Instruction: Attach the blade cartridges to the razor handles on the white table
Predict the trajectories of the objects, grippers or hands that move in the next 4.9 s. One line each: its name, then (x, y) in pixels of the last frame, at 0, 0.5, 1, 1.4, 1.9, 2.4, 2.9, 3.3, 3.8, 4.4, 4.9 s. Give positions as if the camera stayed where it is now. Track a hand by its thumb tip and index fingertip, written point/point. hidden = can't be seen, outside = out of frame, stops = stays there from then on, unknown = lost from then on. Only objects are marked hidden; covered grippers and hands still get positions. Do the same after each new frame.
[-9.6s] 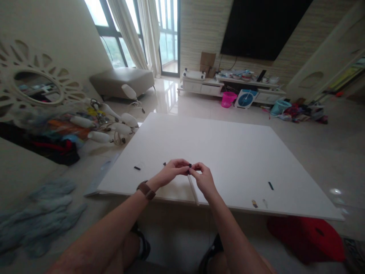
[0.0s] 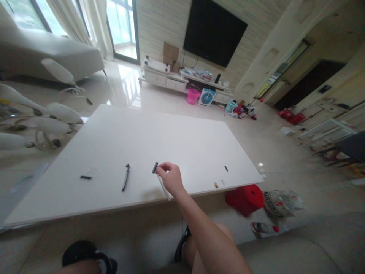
right hand: (157, 168)/(155, 172) (157, 168)/(155, 172) (158, 167)/(156, 170) (153, 169)/(153, 173) (151, 169)/(153, 171) (153, 169)/(153, 170) (153, 168)/(154, 170) (154, 167)/(154, 170) (157, 167)/(156, 170) (154, 166)/(155, 163) (156, 165)/(155, 163)

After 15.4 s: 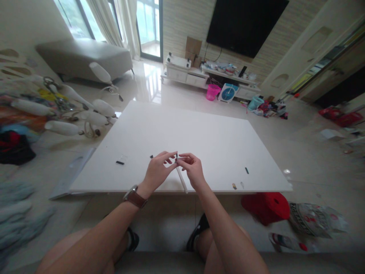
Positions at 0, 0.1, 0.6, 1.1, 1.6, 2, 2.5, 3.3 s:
black razor blade cartridge: (177, 158) (178, 158) (180, 160) (176, 159) (176, 162) (185, 159) (242, 170) (242, 172)
left hand: (178, 162)/(179, 153) (178, 163)/(181, 155) (177, 162)/(181, 161) (175, 158)/(176, 156) (177, 162)/(177, 160) (180, 161)/(179, 160) (181, 166)/(180, 164) (182, 168)/(181, 167)
right hand: (178, 160)/(179, 157) (177, 161)/(180, 157) (179, 159)/(181, 158) (178, 159)/(179, 161) (177, 165)/(176, 164) (187, 162)/(185, 161) (243, 171)/(242, 172) (241, 177)/(240, 175)

